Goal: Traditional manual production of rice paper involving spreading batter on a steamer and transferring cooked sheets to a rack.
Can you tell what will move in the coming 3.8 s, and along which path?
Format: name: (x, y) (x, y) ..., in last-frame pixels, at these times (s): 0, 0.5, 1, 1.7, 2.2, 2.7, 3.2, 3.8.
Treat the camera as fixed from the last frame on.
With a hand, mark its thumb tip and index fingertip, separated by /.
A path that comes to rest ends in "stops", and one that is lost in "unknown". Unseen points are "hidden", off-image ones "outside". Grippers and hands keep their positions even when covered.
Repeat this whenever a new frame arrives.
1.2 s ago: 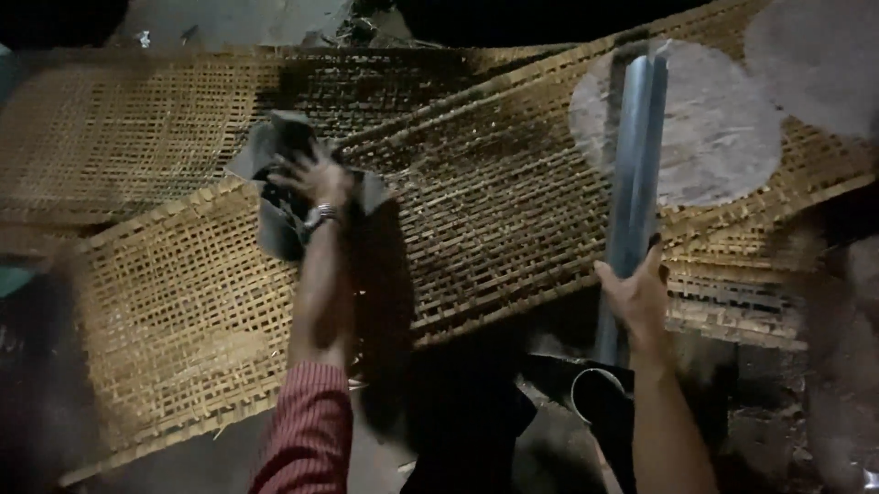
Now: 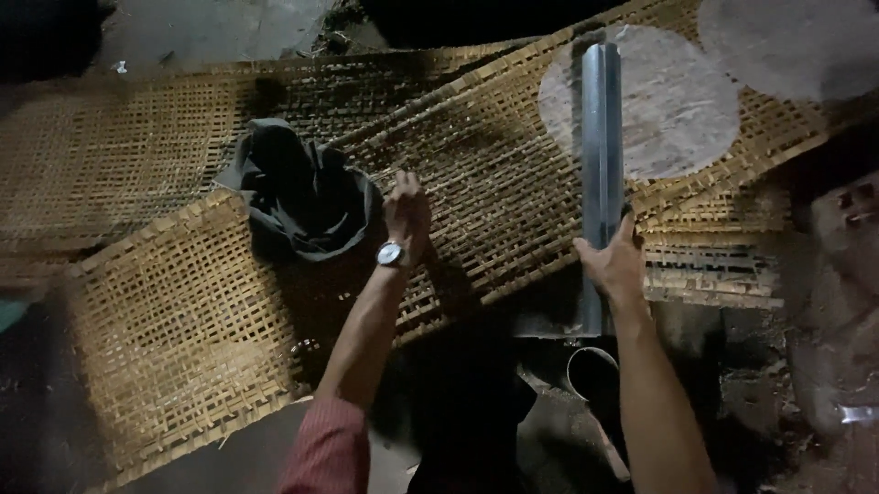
dark grey cloth: (299, 192) (235, 240) (249, 256) (249, 256) (249, 256) hidden hidden hidden
long grey roller tube: (602, 178) (609, 180) (582, 327) (620, 419) (472, 245) (382, 166) hidden hidden
left hand: (420, 193)/(417, 191) (294, 281)/(293, 282) (434, 218)/(439, 207) (436, 210)/(430, 199) (498, 305)/(456, 262) (431, 206)/(422, 228) outside outside
right hand: (577, 244)/(630, 216) (583, 245)/(639, 221) (550, 403)/(613, 373) (589, 489)/(649, 455) (590, 466)/(634, 417) outside outside outside

